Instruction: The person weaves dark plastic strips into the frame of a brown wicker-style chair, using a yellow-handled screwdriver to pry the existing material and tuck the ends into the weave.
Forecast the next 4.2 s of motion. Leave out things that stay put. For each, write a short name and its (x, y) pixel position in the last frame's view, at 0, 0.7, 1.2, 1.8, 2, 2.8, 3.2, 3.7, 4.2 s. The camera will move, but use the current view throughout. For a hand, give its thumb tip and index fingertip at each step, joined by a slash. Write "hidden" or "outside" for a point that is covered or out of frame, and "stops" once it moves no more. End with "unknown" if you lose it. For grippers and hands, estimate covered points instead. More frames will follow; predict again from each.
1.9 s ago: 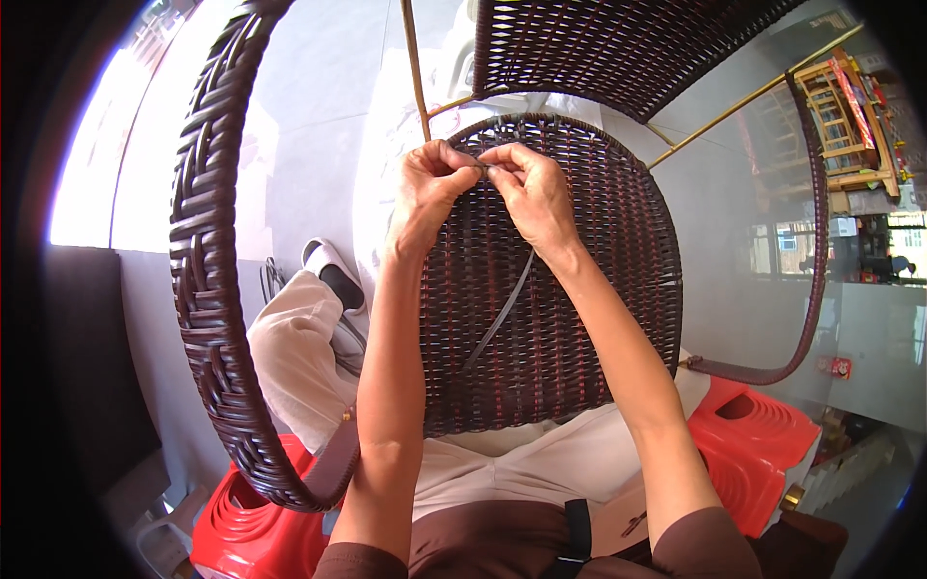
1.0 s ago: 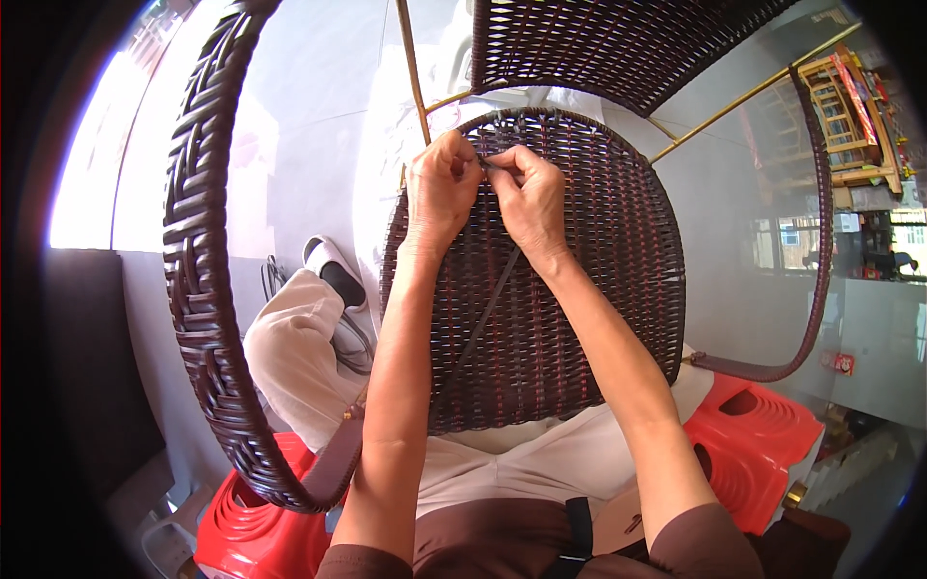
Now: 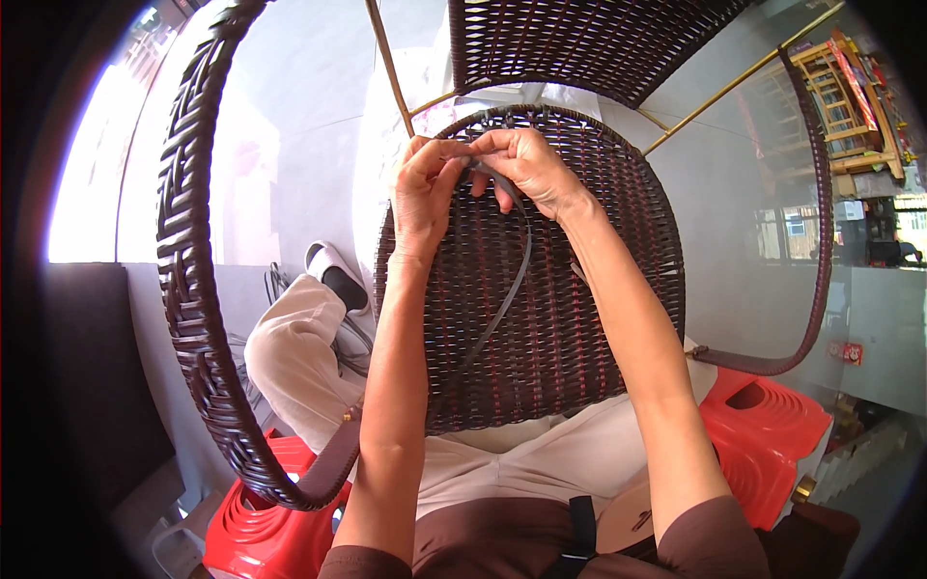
dark plastic weaving strip: (524, 263) (470, 264) (470, 263) (490, 260) (484, 261) (485, 257) (463, 250) (513, 263) (541, 252)
left hand: (461, 161)/(465, 151) (458, 165)/(450, 162) (458, 169)/(453, 167) (456, 170)/(449, 170) (457, 171)/(449, 172) (474, 163)/(469, 151) (475, 162)/(465, 171) (479, 171)/(472, 165) (486, 176)/(486, 168)
right hand: (473, 156)/(465, 161) (473, 159)/(479, 161) (480, 151)/(485, 152) (476, 146)/(482, 149) (476, 144)/(483, 145) (486, 143)/(489, 143) (487, 144)/(491, 146) (482, 182)/(499, 195) (490, 154)/(517, 170)

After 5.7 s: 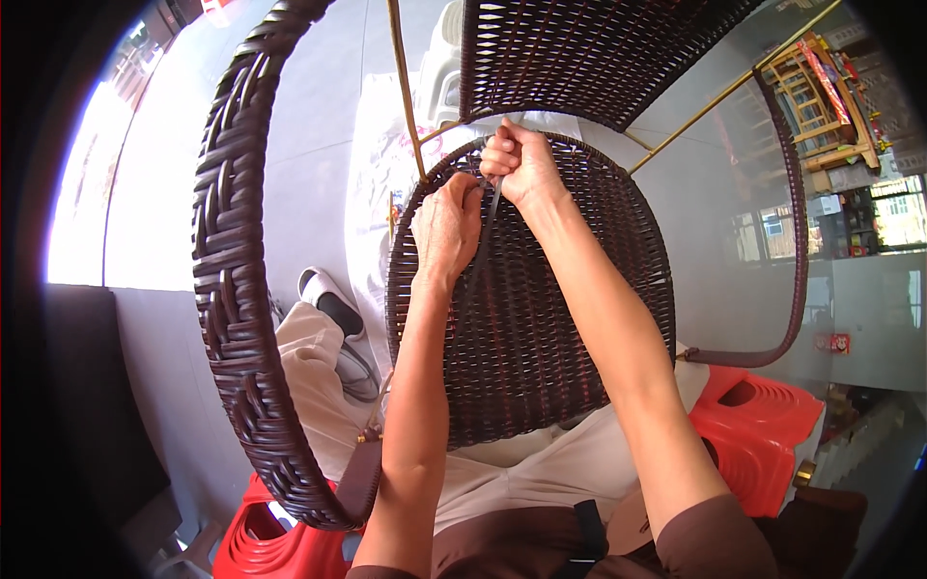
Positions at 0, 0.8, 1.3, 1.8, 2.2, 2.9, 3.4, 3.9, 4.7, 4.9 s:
dark plastic weaving strip: (488, 224) (484, 192) (482, 187) (476, 194) (482, 183) (477, 187) (519, 195) (528, 290) (472, 314) (500, 316)
left hand: (478, 190)/(475, 188) (474, 175)/(469, 184) (468, 195)/(463, 185) (462, 192)/(468, 188) (468, 173)/(464, 188) (465, 183)/(465, 187) (459, 197)/(468, 182) (429, 227)/(428, 213) (428, 202)/(436, 186) (432, 214)/(446, 190)
right hand: (505, 116)/(507, 134) (480, 110)/(472, 124) (479, 111)/(471, 125) (483, 110)/(473, 126) (477, 108)/(472, 125) (480, 117)/(470, 123) (523, 125)/(514, 145) (527, 306)/(544, 332) (473, 331)/(481, 358) (481, 330)/(486, 361)

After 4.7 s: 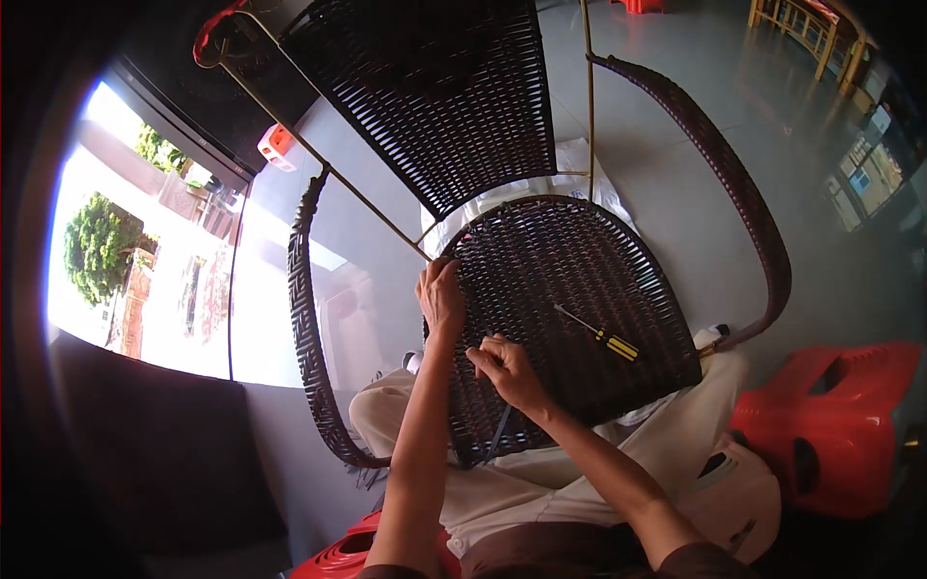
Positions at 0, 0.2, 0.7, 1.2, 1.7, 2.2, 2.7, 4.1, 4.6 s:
dark plastic weaving strip: (490, 347) (487, 340) (482, 333) (484, 339) (505, 320) (479, 345) (475, 356) (545, 360) (539, 364)
left hand: (452, 277)/(457, 265) (456, 285)/(463, 266) (463, 288)/(463, 281) (463, 285)/(463, 281) (456, 276)/(463, 280) (474, 276)/(479, 277) (472, 278)/(479, 278) (479, 301)/(497, 303) (482, 294)/(486, 290)
right hand: (468, 352)/(486, 374) (470, 349)/(487, 374) (469, 336)/(476, 367) (462, 348)/(475, 376) (481, 294)/(489, 330) (456, 342)/(474, 372) (457, 357)/(477, 381) (561, 300)/(552, 335) (539, 319)/(535, 356)

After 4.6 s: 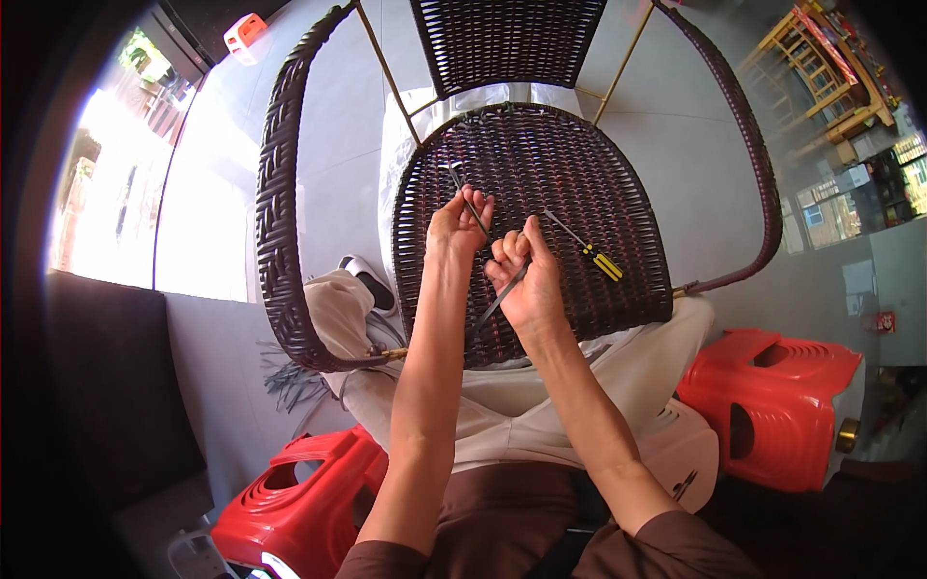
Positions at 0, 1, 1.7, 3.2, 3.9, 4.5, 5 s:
dark plastic weaving strip: (517, 272) hidden (462, 290) (477, 280) stops
small thread snips: (684, 483) (684, 483) (679, 504) (469, 177) stops
left hand: (457, 192)/(463, 188) (407, 187)/(414, 193) (439, 189)/(441, 189) (458, 189)/(458, 190) stops
right hand: (539, 217)/(527, 256) (667, 374)/(668, 372) (671, 496)/(677, 498) (471, 186)/(476, 184) (463, 184)/(471, 189) stops

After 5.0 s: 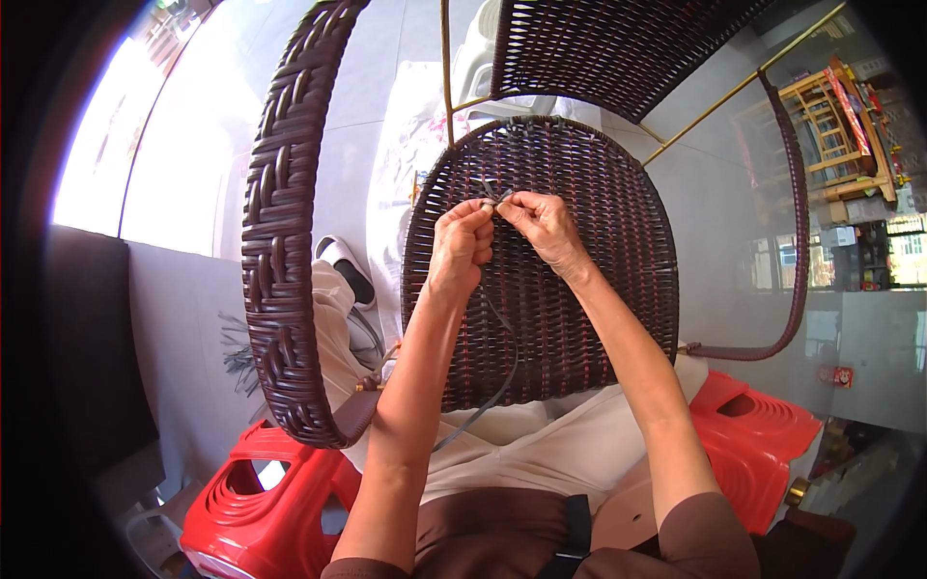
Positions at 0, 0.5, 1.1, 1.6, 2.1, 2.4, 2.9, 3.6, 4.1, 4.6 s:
dark plastic weaving strip: (500, 318) (500, 318) (496, 316) (497, 319) (495, 320) (496, 320) (498, 319) (512, 303) (508, 286) (508, 282)
small thread snips: (504, 198) (502, 196) (504, 195) (509, 202) (505, 198) (510, 200) (553, 205) (523, 190) (531, 182) (521, 181)
left hand: (489, 206)/(489, 206) (481, 199)/(483, 206) (486, 203)/(489, 207) (487, 204)/(489, 209) (485, 206)/(486, 211) (486, 203)/(490, 211) (485, 210)/(493, 203) (491, 190)/(488, 182) (498, 170)/(496, 165) (507, 179)/(502, 177)
right hand: (499, 207)/(500, 214) (496, 211)/(504, 208) (504, 210)/(498, 219) (499, 213)/(498, 212) (493, 208)/(498, 209) (505, 216)/(507, 208) (545, 210)/(545, 209) (515, 201)/(528, 197) (528, 190)/(534, 195) (518, 189)/(528, 194)

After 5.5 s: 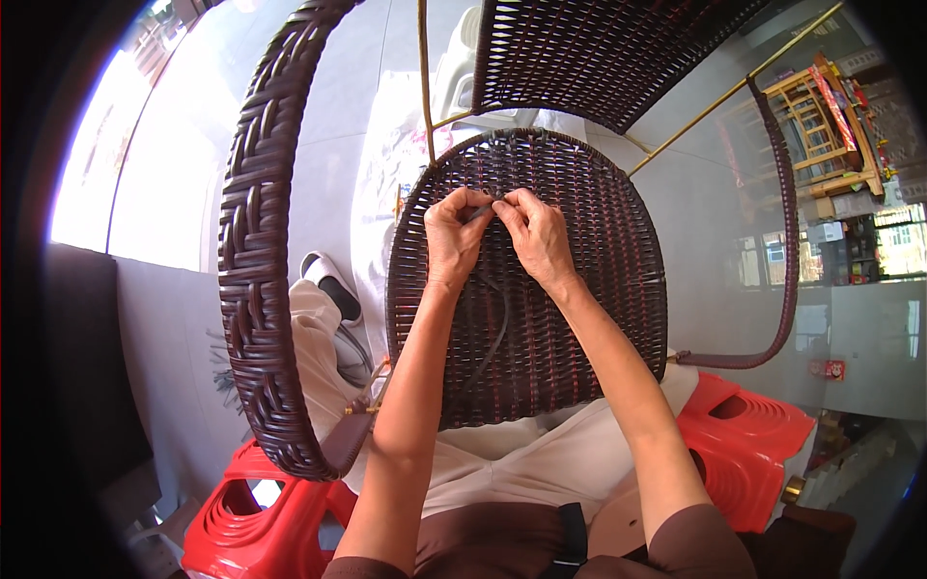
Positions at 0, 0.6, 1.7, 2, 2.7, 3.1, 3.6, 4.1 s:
dark plastic weaving strip: (501, 294) (502, 294) (439, 347) (425, 359) (445, 353) (473, 386) (499, 381) (570, 387)
small thread snips: (503, 203) (502, 202) (681, 396) (654, 520) (641, 519) (657, 445) (532, 392) (613, 405)
left hand: (490, 210)/(489, 203) (494, 213)/(490, 207) (451, 183)/(453, 177) (418, 181)/(408, 180) (439, 369)/(455, 369) (472, 408)/(484, 413) (492, 439)/(507, 442) (566, 481)/(544, 413)
right hand: (497, 204)/(506, 209) (498, 205)/(511, 215) (670, 399)/(678, 393) (651, 517)/(656, 515) (639, 512)/(648, 505) (643, 440)/(637, 437) (498, 409)/(494, 420) (566, 412)/(559, 416)

